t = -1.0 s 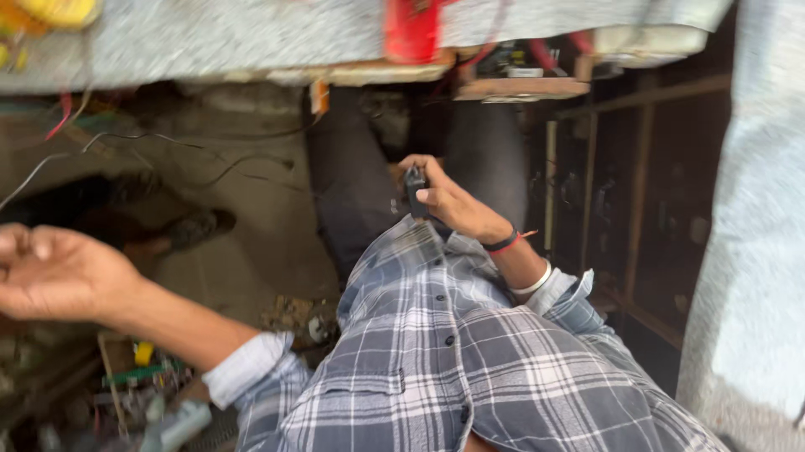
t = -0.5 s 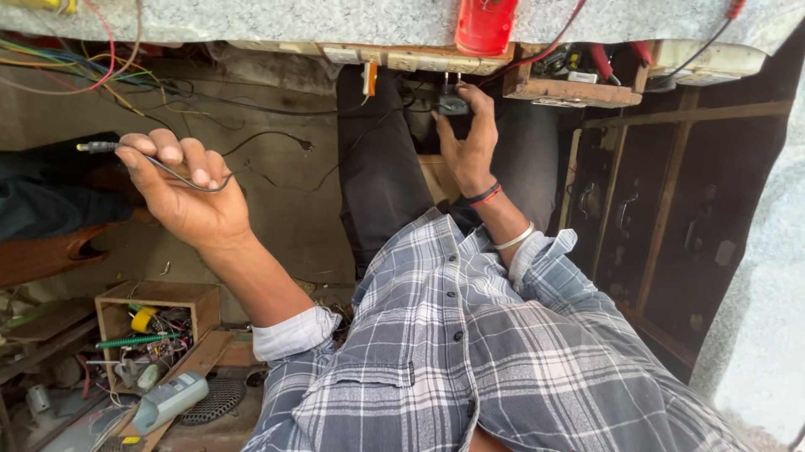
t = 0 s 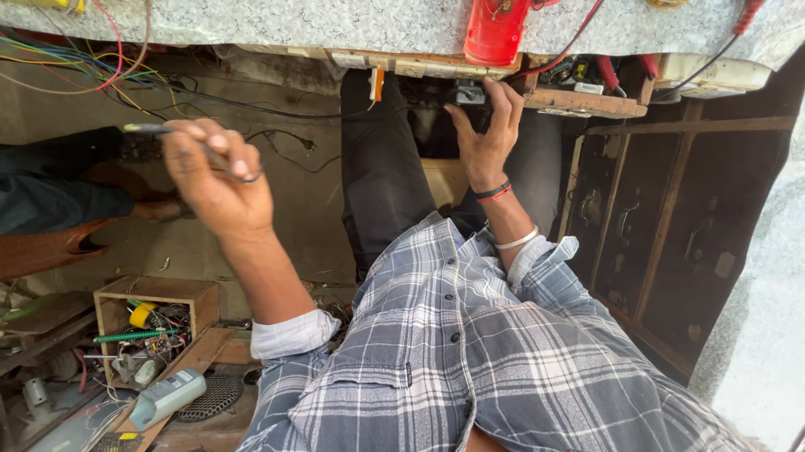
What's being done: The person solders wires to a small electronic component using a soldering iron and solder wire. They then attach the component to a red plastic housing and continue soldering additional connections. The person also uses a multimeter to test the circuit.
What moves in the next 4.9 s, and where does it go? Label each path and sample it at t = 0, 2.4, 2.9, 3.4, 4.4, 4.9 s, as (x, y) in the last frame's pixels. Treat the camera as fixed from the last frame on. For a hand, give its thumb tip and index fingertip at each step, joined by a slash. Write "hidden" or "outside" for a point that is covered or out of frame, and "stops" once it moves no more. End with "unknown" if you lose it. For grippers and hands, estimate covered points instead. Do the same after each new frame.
black power adapter with cable: (469, 94) (457, 82) stops
red plastic housing with battery: (496, 30) hidden hidden (428, 2) outside outside

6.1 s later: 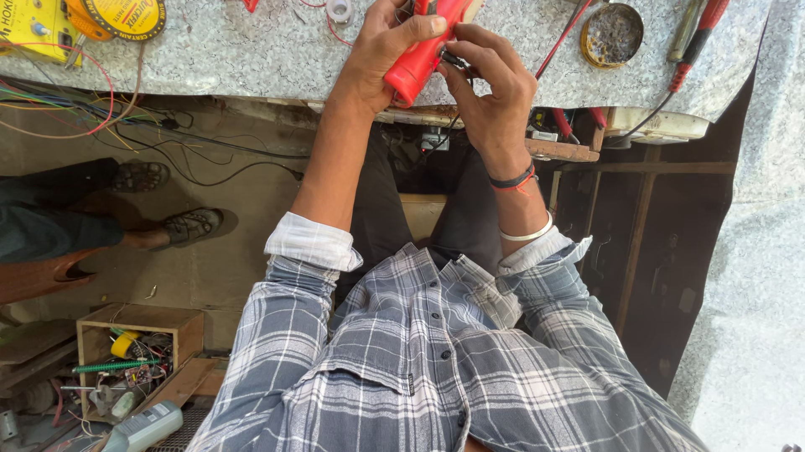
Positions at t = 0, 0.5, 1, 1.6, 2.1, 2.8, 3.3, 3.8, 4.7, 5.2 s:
red plastic housing with battery: (425, 46) (427, 40) (501, 39) (495, 58) (458, 28) (473, 2) outside outside (477, 5) (479, 19)
left hand: (433, 26)/outside (437, 21)/outside (484, 101)/(496, 1) (501, 83)/outside (431, 13)/outside (446, 20)/outside (448, 19)/outside (455, 16)/outside (467, 36)/outside (406, 30)/outside
right hand: (442, 66)/(452, 41) (463, 74)/(472, 58) (564, 122)/(583, 100) (517, 103)/(497, 100) (450, 54)/(459, 36) (465, 48)/(482, 28) (466, 48)/(479, 27) (471, 48)/(488, 25) (502, 64)/(510, 38) (498, 106)/(521, 89)

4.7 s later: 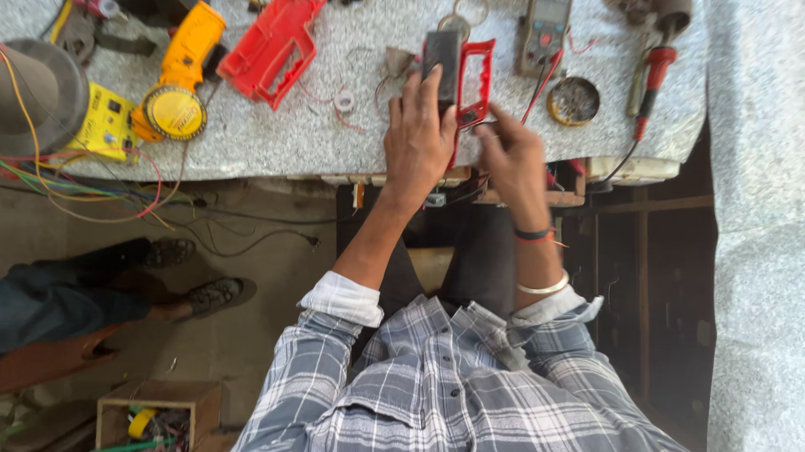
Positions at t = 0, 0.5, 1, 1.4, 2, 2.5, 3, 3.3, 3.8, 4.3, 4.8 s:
silver reflector cone: (400, 62) (384, 78) (367, 95) (352, 109) (365, 118) (381, 92) (385, 84) stops
short red wire: (314, 99) (314, 99) (314, 99) (314, 99) (314, 99) (314, 99) (314, 99) (314, 99) (361, 73) (352, 87) (341, 77)
left hand: (451, 112)/(433, 70) (398, 112)/(384, 88) (389, 76)/(370, 76) (370, 113)/(358, 113) (383, 136)/(367, 127) (388, 125)/(382, 99) (347, 91)/(342, 82) (345, 92)/(338, 74) (367, 89)/(356, 86) (346, 101)/(337, 96) (349, 103)/(340, 97)
right hand: (484, 131)/(489, 110) (485, 166)/(503, 149) (526, 177)/(535, 172) (545, 169)/(557, 160) (574, 63)/(581, 63) (555, 94)/(560, 90) (565, 125)/(571, 122) (535, 137)/(541, 133) (524, 132)/(527, 128) (519, 119)/(520, 114) (529, 139)/(530, 132)

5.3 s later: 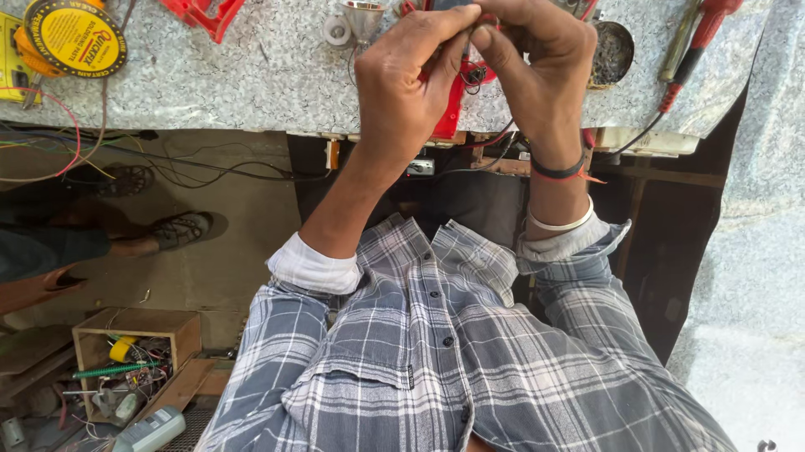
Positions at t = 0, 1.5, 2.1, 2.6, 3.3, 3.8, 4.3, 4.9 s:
short red wire: (485, 18) (446, 53) (506, 137) outside (533, 16) stops
short red wire: hidden (430, 68) (415, 147) (398, 161) (426, 151) (426, 125) (465, 72) (485, 73)
left hand: (470, 30)/(471, 8) (434, 56)/(426, 46) (449, 80)/(461, 92) (445, 77)/(453, 73) (457, 69)/(452, 59) (418, 37)/(408, 27) (456, 78)/(438, 35) (482, 79)/(479, 59)
right hand: (468, 34)/(479, 14) (452, 62)/(466, 45) (489, 76)/(481, 79) (572, 4)/outside (483, 71)/(498, 58) (428, 141)/(477, 128) (479, 83)/(548, 63) (486, 88)/(554, 64)

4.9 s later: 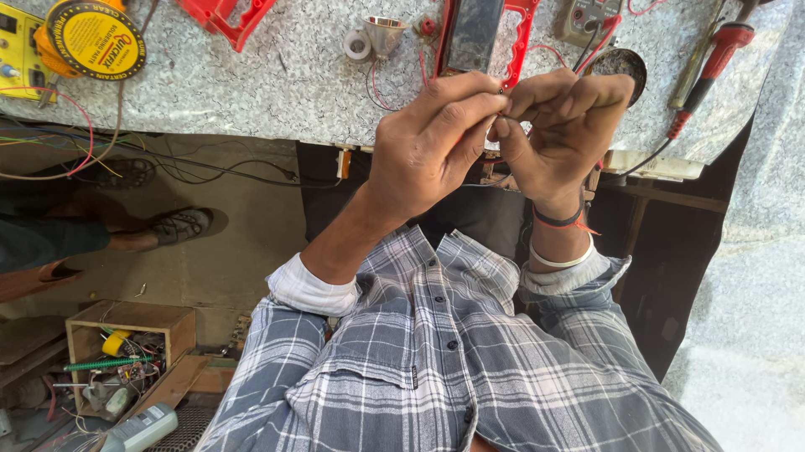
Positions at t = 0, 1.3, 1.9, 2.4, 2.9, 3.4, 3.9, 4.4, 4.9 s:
short red wire: (501, 113) (486, 91) (480, 88) (479, 94) (481, 93) (484, 94) (481, 114) (485, 114) (491, 116)
left hand: (497, 118)/(496, 100) (475, 94)/(474, 76) (457, 104)/(473, 72) (465, 100)/(471, 82) (479, 99)/(465, 97) (482, 102)/(473, 94) (489, 121)/(476, 111) (493, 125)/(479, 114) (497, 125)/(488, 110)
right hand: (498, 121)/(567, 104) (481, 107)/(500, 92) (485, 96)/(494, 84) (487, 94)/(497, 89) (490, 87)/(496, 87) (494, 94)/(500, 82) (517, 116)/(527, 93) (489, 122)/(501, 102) (494, 124)/(509, 117)

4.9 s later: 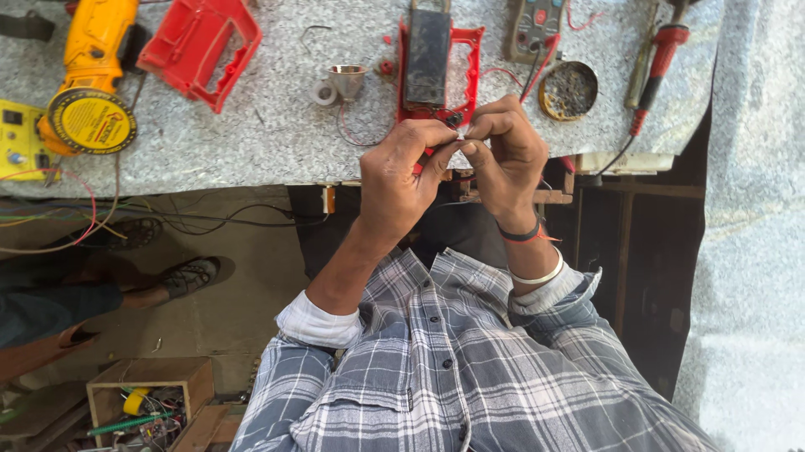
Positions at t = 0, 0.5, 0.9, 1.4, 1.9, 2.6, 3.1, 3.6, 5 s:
round flux tin: (567, 90) (567, 90) (567, 90) (572, 108) (556, 118) (564, 113) (559, 105) stops
red-handled soldering iron: (658, 68) (658, 68) (658, 68) (658, 68) (658, 68) (658, 68) (658, 68) hidden (709, 147)
short red wire: (454, 138) (489, 152) (497, 135) (526, 134) (525, 127) (525, 118) (378, 118) (405, 119) (394, 103)
left hand: (461, 145)/(448, 133) (495, 157)/(485, 147) (493, 143)/(490, 135) (522, 143)/(521, 135) (515, 140)/(522, 128) (521, 123)/(516, 115) (388, 109)/(380, 103) (404, 121)/(395, 118) (388, 105)/(383, 100)
right hand: (459, 144)/(473, 136) (496, 153)/(500, 143) (535, 130)/(619, 77) (531, 128)/(640, 89) (515, 136)/(627, 100) (522, 135)/(642, 94) (660, 93)/(691, 78) (690, 86)/(689, 81) (709, 142)/(719, 134)

